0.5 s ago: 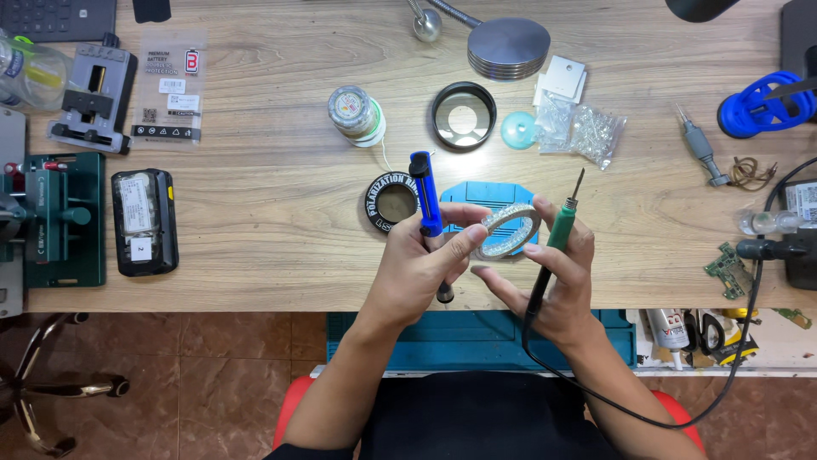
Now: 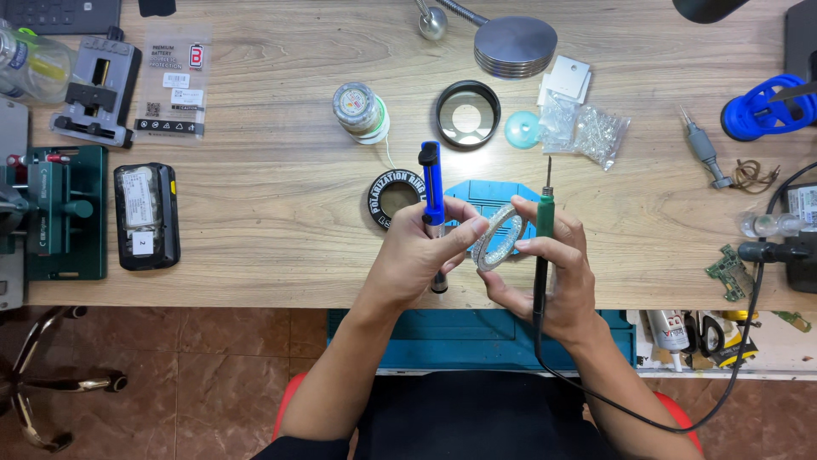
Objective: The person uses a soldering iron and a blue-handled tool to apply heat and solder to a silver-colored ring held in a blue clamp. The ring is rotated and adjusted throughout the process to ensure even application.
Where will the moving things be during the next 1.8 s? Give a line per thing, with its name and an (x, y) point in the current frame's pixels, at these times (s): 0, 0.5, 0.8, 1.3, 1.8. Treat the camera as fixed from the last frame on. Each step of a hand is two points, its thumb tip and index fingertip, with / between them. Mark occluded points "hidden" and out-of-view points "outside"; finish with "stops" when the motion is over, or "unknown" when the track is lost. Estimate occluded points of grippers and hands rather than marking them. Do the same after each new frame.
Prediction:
silver LED ring: (499, 238) (495, 242) (500, 238) (503, 253) (496, 255)
left hand: (487, 223)/(481, 221) (475, 224)/(471, 225) (471, 216)/(469, 219) (479, 241)/(483, 224) (471, 253)/(476, 237)
right hand: (483, 267)/(520, 245) (479, 270)/(516, 248) (482, 267)/(524, 242) (493, 292)/(533, 257) (494, 286)/(514, 267)

